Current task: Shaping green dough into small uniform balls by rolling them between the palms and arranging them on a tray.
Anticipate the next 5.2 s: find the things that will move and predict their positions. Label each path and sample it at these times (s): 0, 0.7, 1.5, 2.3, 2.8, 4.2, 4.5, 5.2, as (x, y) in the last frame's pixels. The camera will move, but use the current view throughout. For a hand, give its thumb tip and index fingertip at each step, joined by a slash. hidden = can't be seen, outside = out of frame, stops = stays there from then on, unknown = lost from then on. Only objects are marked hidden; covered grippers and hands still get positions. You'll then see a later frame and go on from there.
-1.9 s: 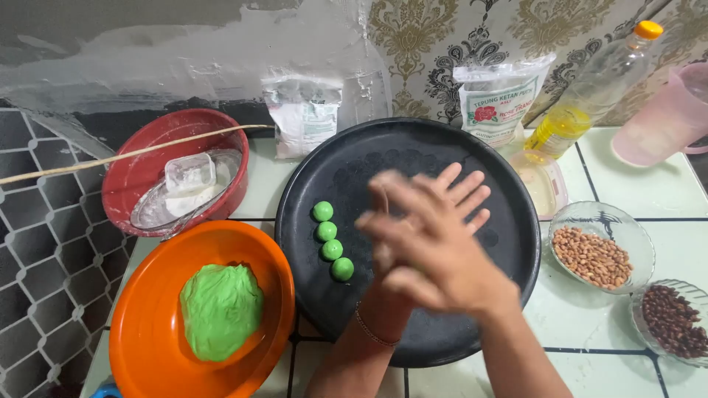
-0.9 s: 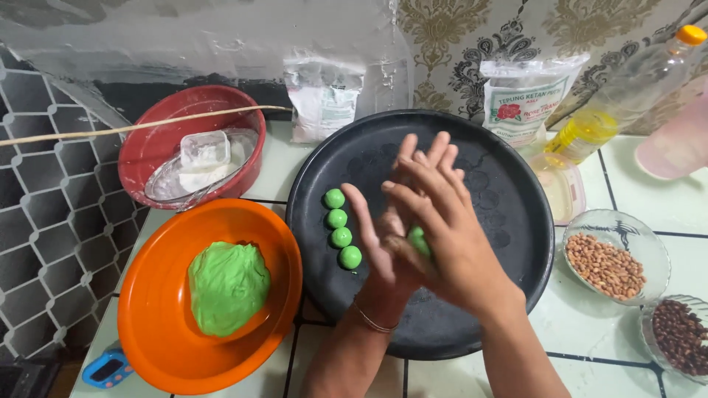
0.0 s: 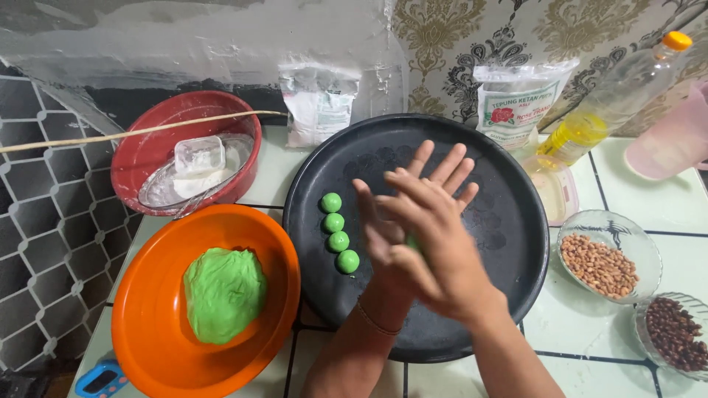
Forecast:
small green dough ball: (414, 242) (434, 244) hidden (418, 233) hidden hidden hidden (421, 241)
left hand: (360, 182)/(427, 142) (370, 174)/(442, 146) (424, 192)/(429, 168) (348, 174)/(445, 145) (367, 181)/(436, 153) (392, 193)/(445, 160) (373, 177)/(461, 151) (352, 180)/(442, 143)
right hand: (396, 249)/(383, 203) (420, 250)/(397, 205) (428, 242)/(417, 176) (500, 221)/(487, 155) (393, 245)/(382, 206) (437, 249)/(414, 207) (429, 246)/(402, 214) (401, 240)/(390, 191)

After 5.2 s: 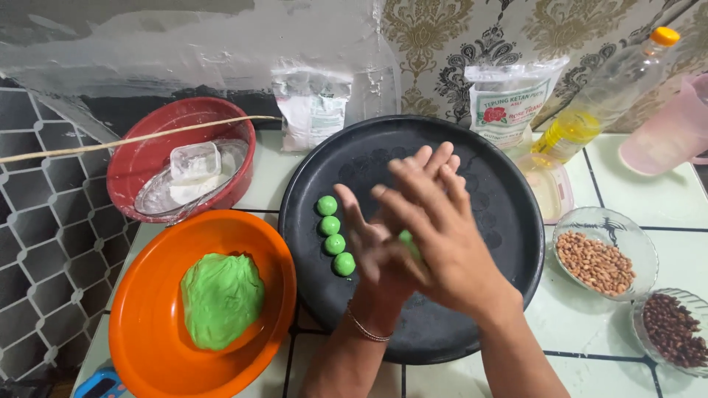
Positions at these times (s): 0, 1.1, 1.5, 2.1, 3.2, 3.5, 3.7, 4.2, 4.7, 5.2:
small green dough ball: (409, 243) (424, 233) (411, 231) (432, 235) (429, 235) (421, 236) (416, 247) (419, 238) (435, 230) hidden
left hand: (340, 184)/(429, 145) (357, 184)/(430, 153) (334, 182)/(418, 140) (371, 179)/(438, 156) (361, 181)/(446, 155) (352, 182)/(439, 148) (369, 186)/(442, 156) (393, 196)/(399, 176) (345, 185)/(417, 149) (357, 185)/(425, 150)
right hand: (389, 243)/(376, 195) (404, 237)/(394, 176) (451, 237)/(417, 175) (478, 255)/(412, 195) (518, 248)/(433, 190) (476, 254)/(417, 183) (465, 280)/(382, 216) (482, 249)/(401, 195) (417, 226)/(392, 185) (386, 263)/(360, 223)

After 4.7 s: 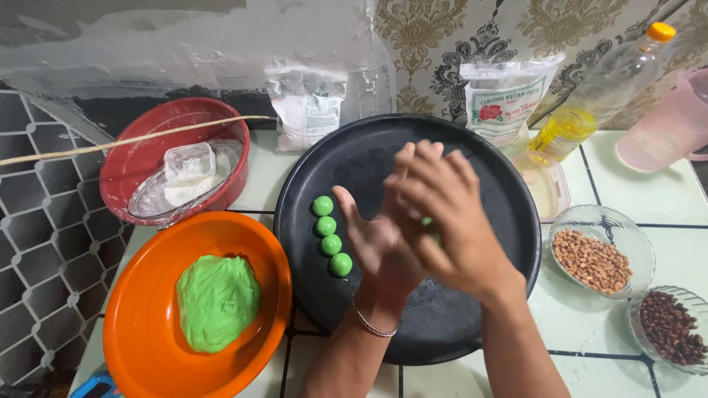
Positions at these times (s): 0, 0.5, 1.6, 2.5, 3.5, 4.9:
small green dough ball: (430, 230) hidden (414, 253) (430, 233) (402, 240) (427, 236)
left hand: (340, 185)/(412, 148) (352, 185)/(420, 149) (358, 185)/(448, 159) (348, 179)/(426, 155) (333, 178)/(423, 145) (323, 189)/(407, 159)
right hand: (412, 227)/(386, 185) (381, 265)/(354, 224) (403, 264)/(376, 217) (411, 231)/(390, 191) (446, 227)/(430, 191) (398, 230)/(396, 186)

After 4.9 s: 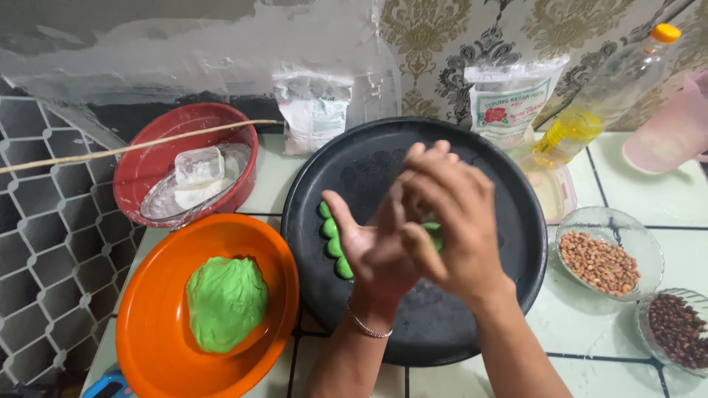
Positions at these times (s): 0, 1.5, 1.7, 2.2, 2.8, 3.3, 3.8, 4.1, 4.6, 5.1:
small green dough ball: (431, 235) (425, 246) (421, 244) (411, 239) (400, 234) (416, 242) (416, 242) (415, 243) (406, 241) (406, 246)
left hand: (329, 189)/(412, 160) (349, 184)/(434, 156) (337, 187)/(416, 144) (371, 188)/(432, 152) (330, 182)/(416, 142) (343, 181)/(431, 146) (361, 190)/(437, 149) (352, 178)/(441, 149) (342, 177)/(428, 146) (342, 174)/(436, 146)
right hand: (403, 229)/(401, 186) (385, 232)/(381, 202) (384, 275)/(363, 233) (385, 249)/(369, 220) (516, 223)/(486, 171) (438, 255)/(418, 193) (383, 266)/(368, 209) (549, 220)/(487, 166) (546, 220)/(452, 174) (501, 289)/(406, 212)

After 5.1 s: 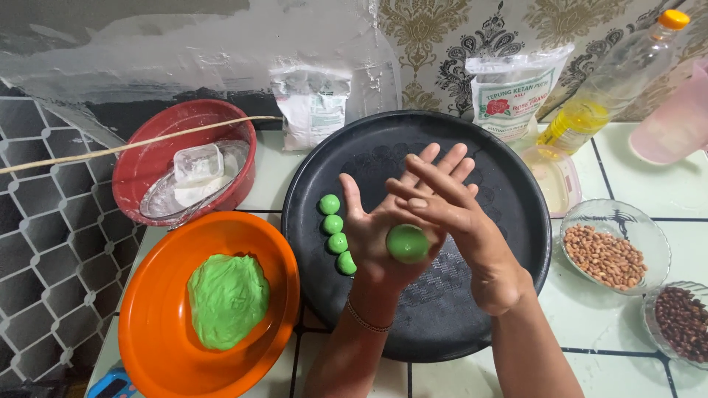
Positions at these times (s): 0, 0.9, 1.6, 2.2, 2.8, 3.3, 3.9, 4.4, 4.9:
small green dough ball: (407, 243) (389, 238) (410, 242) (417, 235) (418, 239) (388, 245) (382, 231) (363, 238) (328, 236)
left hand: (342, 170)/(437, 141) (320, 172)/(414, 138) (348, 186)/(423, 143) (350, 178)/(434, 146) (352, 175)/(439, 148) (302, 182)/(398, 132) (300, 179)/(374, 131) (276, 182)/(350, 125) (234, 201)/(292, 130)
right hand: (504, 292)/(406, 210) (483, 298)/(447, 185) (387, 256)/(377, 184) (455, 271)/(419, 174) (430, 229)/(399, 178) (535, 255)/(469, 163) (368, 261)/(383, 200) (386, 273)/(391, 191) (359, 258)/(343, 197)

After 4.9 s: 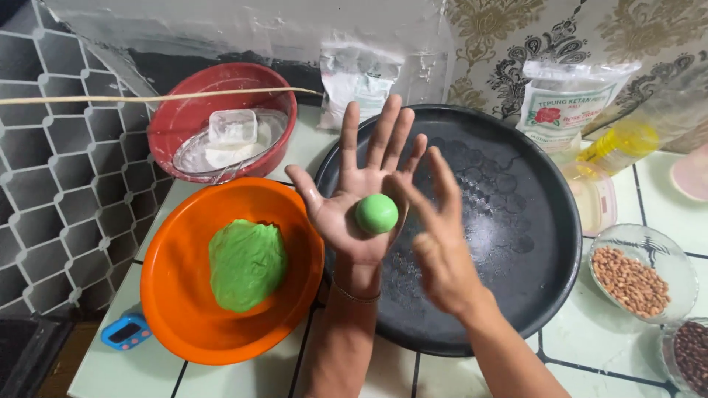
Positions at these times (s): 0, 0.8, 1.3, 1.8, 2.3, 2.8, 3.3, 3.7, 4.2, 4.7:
small green dough ball: (376, 213) (386, 212) (374, 217) (407, 177) (362, 167) stops
left hand: (288, 164)/(356, 102) (297, 168)/(358, 131) (279, 211)/(318, 156) (406, 328)/(407, 281) (396, 345)/(394, 290) (390, 344)/(392, 289) (394, 347)/(395, 289) (326, 303)/(331, 288) (254, 257)/(253, 224) (245, 262)/(248, 239)
right hand: (415, 238)/(401, 177) (398, 229)/(396, 182) (380, 252)/(369, 204) (416, 171)/(404, 166) (378, 142)/(367, 158) (370, 137)/(363, 153) (373, 142)/(364, 151) (324, 200)/(310, 181) (269, 242)/(257, 232) (267, 249)/(262, 244)

